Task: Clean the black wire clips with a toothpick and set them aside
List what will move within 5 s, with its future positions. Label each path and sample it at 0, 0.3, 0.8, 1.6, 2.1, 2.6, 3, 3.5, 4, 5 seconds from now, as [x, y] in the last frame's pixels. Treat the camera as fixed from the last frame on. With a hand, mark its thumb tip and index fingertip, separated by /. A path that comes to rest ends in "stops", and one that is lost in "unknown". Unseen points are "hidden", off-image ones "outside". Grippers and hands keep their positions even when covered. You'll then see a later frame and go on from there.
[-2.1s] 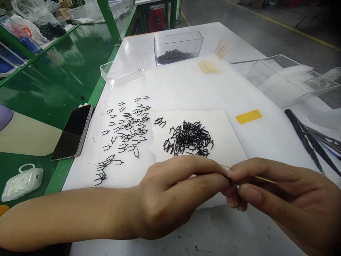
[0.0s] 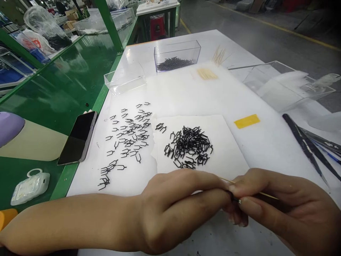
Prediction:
wooden toothpick: [256, 191] [257, 191] [256, 191] [250, 190] [253, 187] [265, 187] [268, 189] [260, 186] [256, 186] [252, 188]
black wire clip: [234, 198] [234, 197] [234, 197] [231, 198] [234, 196] [230, 191] [234, 197] [234, 195] [234, 198] [233, 201]
left hand: [215, 204]/[240, 198] [211, 203]/[234, 194] [210, 199]/[234, 194] [212, 204]/[227, 192] [214, 194]/[230, 196] [227, 193]/[227, 199] [232, 201]/[233, 208] [230, 201]/[232, 204] [231, 201]/[235, 206] [230, 198]/[230, 211]
right hand: [232, 199]/[235, 198] [232, 199]/[234, 200] [229, 201]/[235, 201] [226, 201]/[232, 201] [228, 200]/[230, 196] [241, 198]/[238, 199] [243, 206]/[242, 203] [238, 203]/[236, 196] [231, 203]/[238, 200] [224, 196]/[227, 191]

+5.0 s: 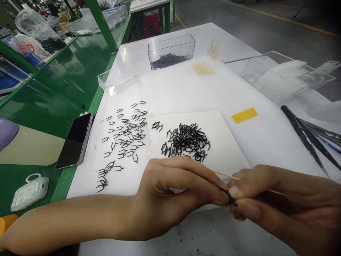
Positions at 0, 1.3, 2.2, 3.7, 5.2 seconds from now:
wooden toothpick: [249, 183] [248, 181] [252, 182] [278, 101] [232, 154]
black wire clip: [230, 198] [228, 197] [230, 194] [213, 165] [204, 161]
left hand: [226, 196]/[227, 208] [223, 194]/[230, 209] [231, 195]/[231, 203] [218, 170]/[210, 168] [215, 173]/[201, 164]
right hand: [221, 193]/[225, 187] [220, 202]/[230, 200] [224, 202]/[235, 197] [301, 82]/[273, 96] [250, 142]/[230, 155]

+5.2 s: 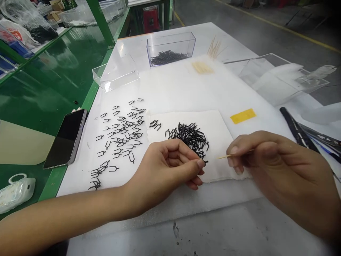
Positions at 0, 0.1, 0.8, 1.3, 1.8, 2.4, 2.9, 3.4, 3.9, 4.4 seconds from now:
wooden toothpick: [233, 155] [229, 158] [221, 160] [221, 159] [222, 159] [235, 153] [255, 126] [269, 108] [269, 118] hidden
left hand: [215, 175]/[201, 165] [216, 171]/[200, 165] [216, 163]/[199, 166] [215, 165]/[199, 166] [217, 161]/[201, 166] [211, 161]/[200, 165] [209, 161]/[201, 167] stops
right hand: [252, 143]/[231, 156] [249, 145]/[231, 157] [246, 148]/[229, 161] [249, 148]/[232, 161] [245, 147]/[228, 161] [258, 146]/[239, 159] unknown

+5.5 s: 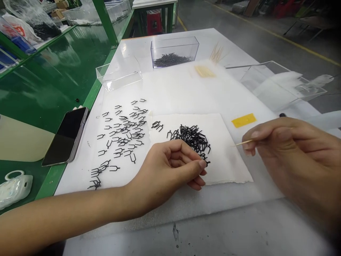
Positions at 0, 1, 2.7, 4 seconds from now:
wooden toothpick: hidden [225, 159] [229, 173] [225, 173]
black wire clip: [207, 163] [207, 163] [211, 177] [211, 177]
left hand: [210, 161]/[202, 165] [219, 163]/[203, 166] [201, 178]/[207, 182] [200, 179]/[205, 184]

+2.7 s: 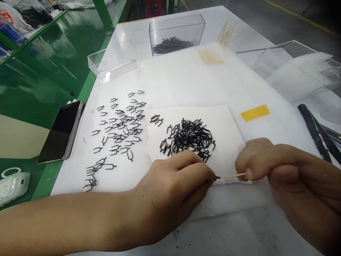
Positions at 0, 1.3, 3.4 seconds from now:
black wire clip: [216, 178] [216, 178] [223, 179]
left hand: [205, 179]/[211, 183] [204, 180]/[209, 185] [212, 184]/[221, 186]

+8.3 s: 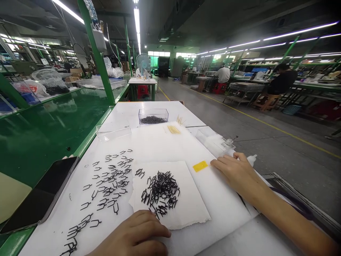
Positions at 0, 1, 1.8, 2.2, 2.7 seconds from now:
wooden toothpick: hidden [220, 168] [208, 171] [206, 173] [202, 176]
left hand: outside [162, 174]/[160, 172] [164, 169]/[160, 172] [167, 169]/[164, 172] [170, 167]/[167, 171]
right hand: [216, 163]/[214, 168] [214, 173]/[209, 163] [207, 183]/[199, 168] [207, 185]/[197, 171] [201, 184]/[191, 173]

